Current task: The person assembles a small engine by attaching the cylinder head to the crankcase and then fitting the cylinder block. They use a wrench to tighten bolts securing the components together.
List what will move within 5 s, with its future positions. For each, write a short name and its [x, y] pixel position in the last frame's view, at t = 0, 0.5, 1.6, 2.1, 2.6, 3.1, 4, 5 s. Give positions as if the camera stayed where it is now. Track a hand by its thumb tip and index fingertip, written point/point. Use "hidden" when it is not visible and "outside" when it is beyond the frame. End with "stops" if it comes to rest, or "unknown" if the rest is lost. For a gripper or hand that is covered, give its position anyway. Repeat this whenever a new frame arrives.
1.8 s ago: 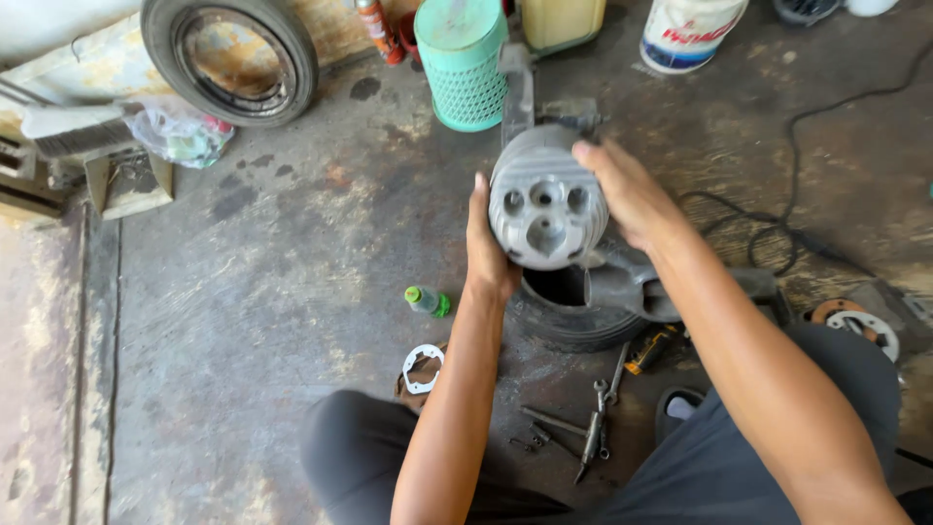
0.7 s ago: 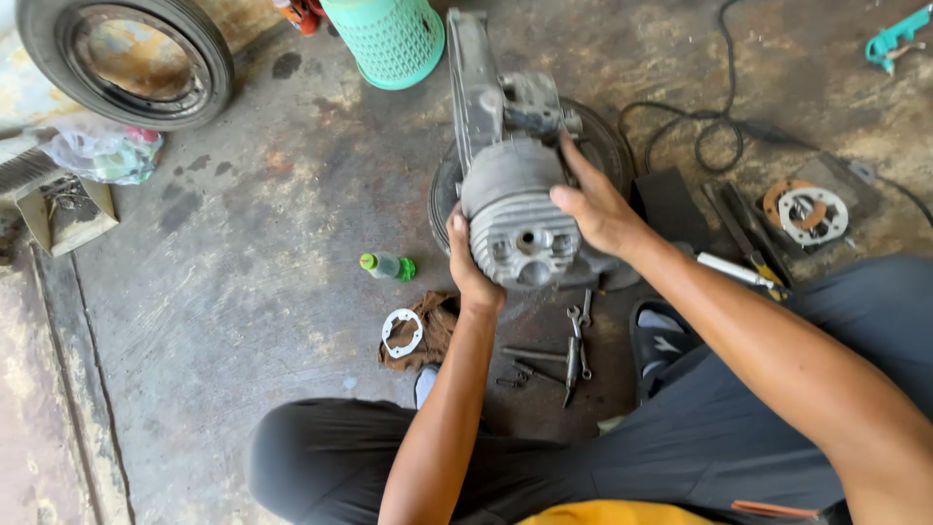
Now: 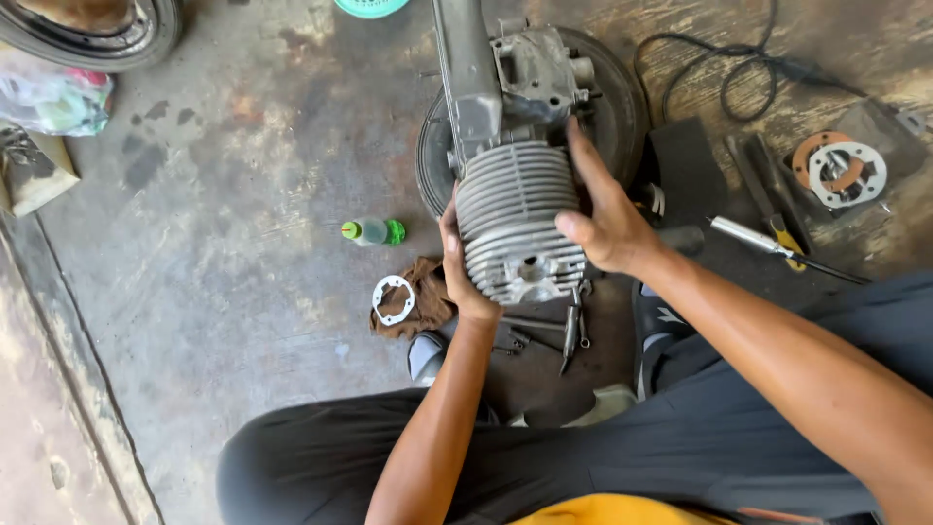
finned aluminum cylinder head: [525, 264] [531, 276] [544, 291] [559, 272] [520, 200] [536, 187] [535, 173] [512, 203]
finned gray cylinder block: [515, 188] [520, 198] [530, 225] [547, 209] [498, 142] [515, 124] [518, 109] [486, 147]
gray engine crankcase: [510, 76] [509, 56] [512, 71] [522, 68] [465, 15] outside outside [448, 33]
left hand: [452, 236]/[460, 191] [457, 249]/[463, 201] [474, 236]/[480, 206] [508, 177]/[509, 188] [458, 114]/[472, 126] [472, 97]/[477, 118] [463, 79]/[472, 99] [467, 159]/[472, 178]
right hand: [551, 223]/[562, 114] [561, 237]/[575, 133] [598, 190]/[589, 151] [557, 116]/[574, 155] [492, 60]/[519, 85] [528, 94]/[549, 101] [552, 130]/[560, 143] [528, 147]/[545, 157]

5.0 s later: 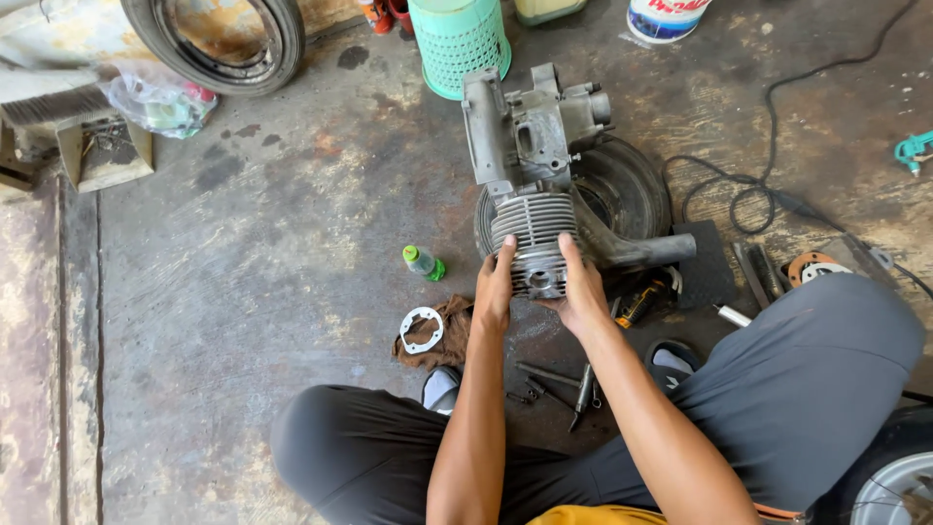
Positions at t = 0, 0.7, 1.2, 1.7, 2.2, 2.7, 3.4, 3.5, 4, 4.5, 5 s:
finned aluminum cylinder head: [539, 273] [553, 263] [557, 241] [552, 257] [562, 261] [559, 268] [535, 324] [524, 319] [410, 295] [335, 324] [349, 338]
finned gray cylinder block: [534, 222] [541, 210] [545, 186] [546, 198] [556, 199] stops
gray engine crankcase: [528, 134] [546, 126] [543, 104] [540, 111] [552, 109] [547, 112] [551, 119] stops
left hand: [519, 226]/[507, 247] [526, 233]/[512, 232] [529, 212]/[517, 214] [525, 229]/[511, 221] [537, 228]/[518, 219] [535, 235]/[512, 219] [517, 274]/[513, 289] [507, 278]/[503, 280] [415, 311]/[381, 249] [358, 361]/[294, 294] [369, 373]/[319, 319]
right hand: [562, 230]/[567, 244] [576, 221]/[573, 236] [586, 194]/[570, 217] [577, 213]/[567, 232] [588, 218]/[576, 235] [585, 229]/[573, 247] [563, 280]/[548, 293] [552, 284]/[542, 279] [440, 264]/[426, 256] [352, 304]/[343, 293] [362, 324]/[357, 309]

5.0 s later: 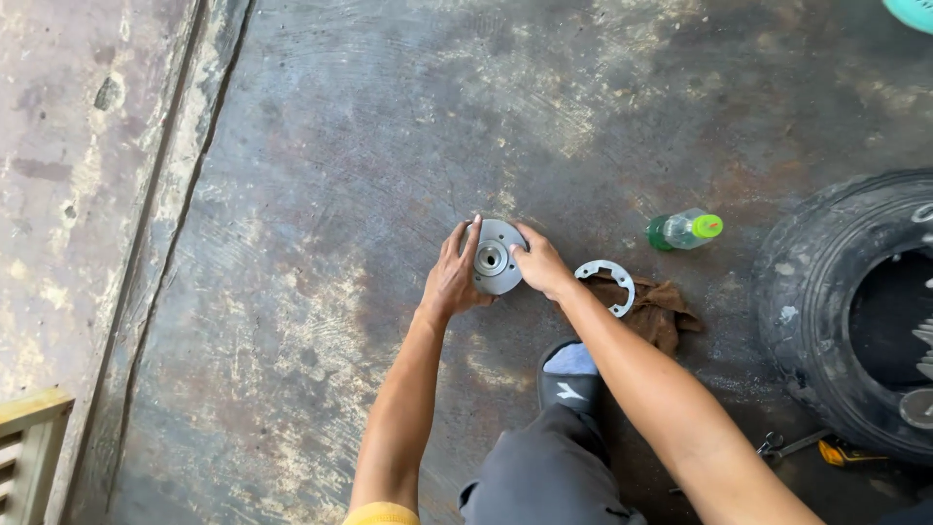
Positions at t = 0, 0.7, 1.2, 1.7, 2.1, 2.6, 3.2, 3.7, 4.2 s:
finned aluminum cylinder head: [493, 257] [482, 286] stops
finned gray cylinder block: outside outside outside outside outside outside [925, 406] [910, 441] [881, 488]
left hand: [491, 303]/[475, 217] [566, 270]/[545, 208] [915, 455]/outside [915, 374]/[905, 288] [930, 377]/[912, 307] [886, 344]/[885, 307] [875, 390]/[878, 353] [867, 433]/[859, 389] [846, 478]/[836, 439]
right hand: [512, 249]/[512, 225] [666, 348]/[655, 316] outside [865, 361]/outside [865, 366]/outside [862, 382]/outside [839, 416]/outside [827, 448]/outside [803, 494]/[894, 441]

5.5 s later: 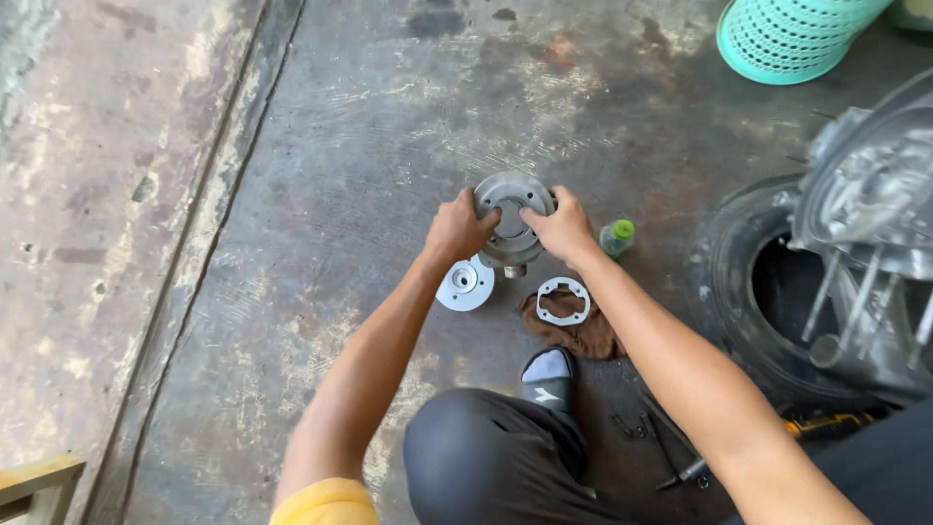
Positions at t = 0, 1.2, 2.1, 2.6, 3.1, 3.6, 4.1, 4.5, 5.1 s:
finned gray cylinder block: [512, 216] [535, 210] [517, 249] stops
gray engine crankcase: [879, 190] [879, 190] [908, 215] [896, 221] [926, 227] [882, 256] [853, 265] [877, 236] outside
claw hammer with yellow-black handle: [824, 424] [824, 424] [824, 424] [824, 424] [822, 450] [832, 461] [838, 456] [833, 451] [865, 462]
left hand: [503, 216]/[477, 205] [547, 216]/[523, 175] [876, 290]/[795, 269] [862, 289]/[803, 286] [880, 286]/[814, 278] [854, 289]/[836, 308] [842, 285]/[832, 291] [840, 282]/[836, 295] [910, 267]/[784, 245]
right hand: [522, 214]/[542, 199] [597, 283]/[598, 274] outside/[929, 404] outside [768, 465]/[797, 455] [756, 441]/[764, 412] [860, 472]/[846, 465] [829, 489]/[840, 497] [815, 473]/[835, 484]

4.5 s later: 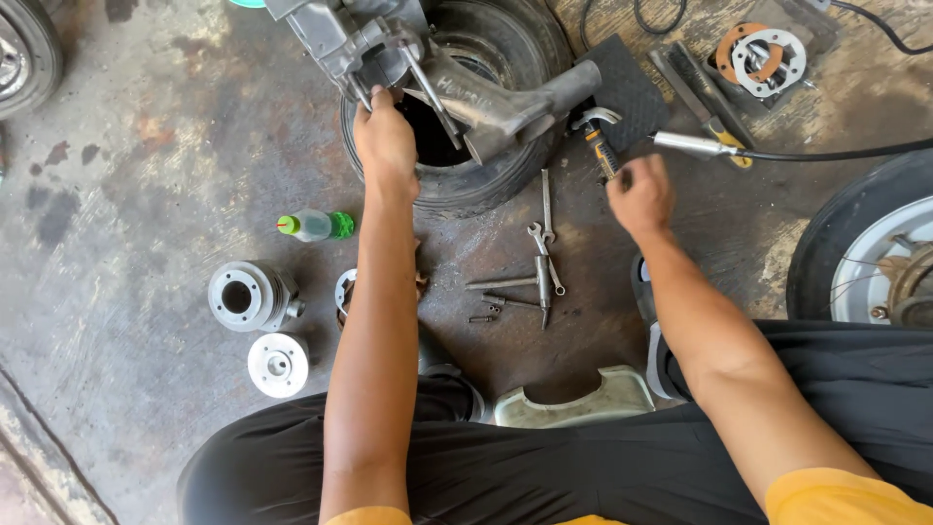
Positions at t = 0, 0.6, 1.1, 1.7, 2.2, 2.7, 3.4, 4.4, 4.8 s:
gray engine crankcase: [364, 32] outside outside outside [337, 6] [344, 25] [338, 24] [338, 21] [343, 28]
claw hammer with yellow-black handle: [602, 149] [618, 135] hidden hidden hidden hidden [617, 192] stops
left hand: [374, 92]/[402, 93] [349, 51]/[347, 99] [357, 42]/[337, 45] outside/[318, 13] [327, 5]/[321, 53] [358, 25]/[304, 61] [387, 78]/[298, 59] [394, 76]/[334, 87] [360, 7]/[321, 45]
right hand: [620, 176]/[628, 174] [607, 176]/[622, 168] [539, 32]/[545, 27] outside [400, 6]/outside [528, 74]/[520, 73] [497, 172]/[507, 155] [490, 172]/[502, 162] [509, 199]/[506, 202]

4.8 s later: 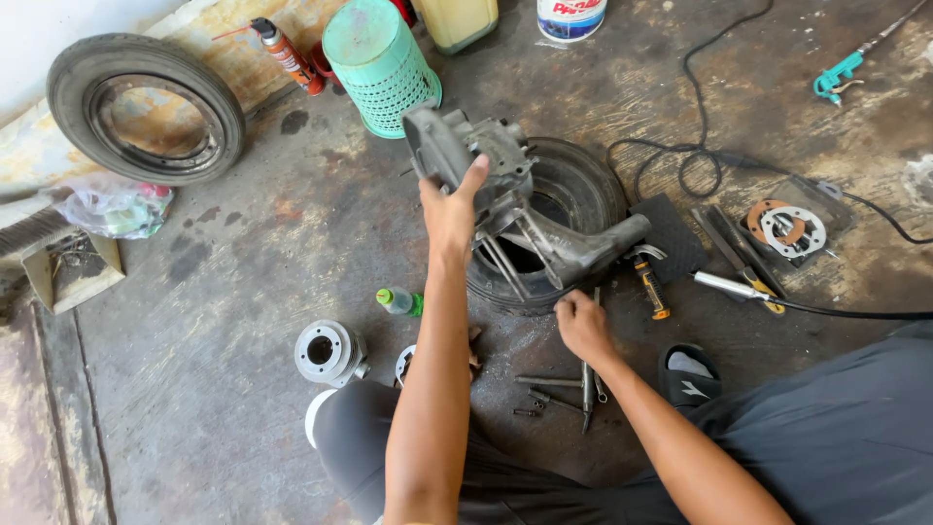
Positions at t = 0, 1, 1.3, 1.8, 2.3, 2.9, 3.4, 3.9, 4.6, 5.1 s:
gray engine crankcase: [471, 163] [456, 192] [451, 191] [466, 181] [466, 181] [475, 168] stops
left hand: [489, 153]/[446, 171] [422, 212]/[430, 228] [427, 210]/[433, 227] [465, 201]/[456, 218] [459, 185]/[442, 211] [522, 241]/[524, 247] [559, 228]/[566, 216] [556, 233]/[563, 221] [550, 226]/[560, 213] [557, 230]/[564, 220]
right hand: [559, 305]/[554, 309] [598, 271]/[587, 285] [599, 226]/[614, 242] [616, 196]/[622, 214] [611, 241]/[612, 239] [610, 251]/[610, 239] [600, 256]/[605, 240] [601, 251]/[604, 241] [616, 233]/[608, 240] [606, 244]/[606, 244]

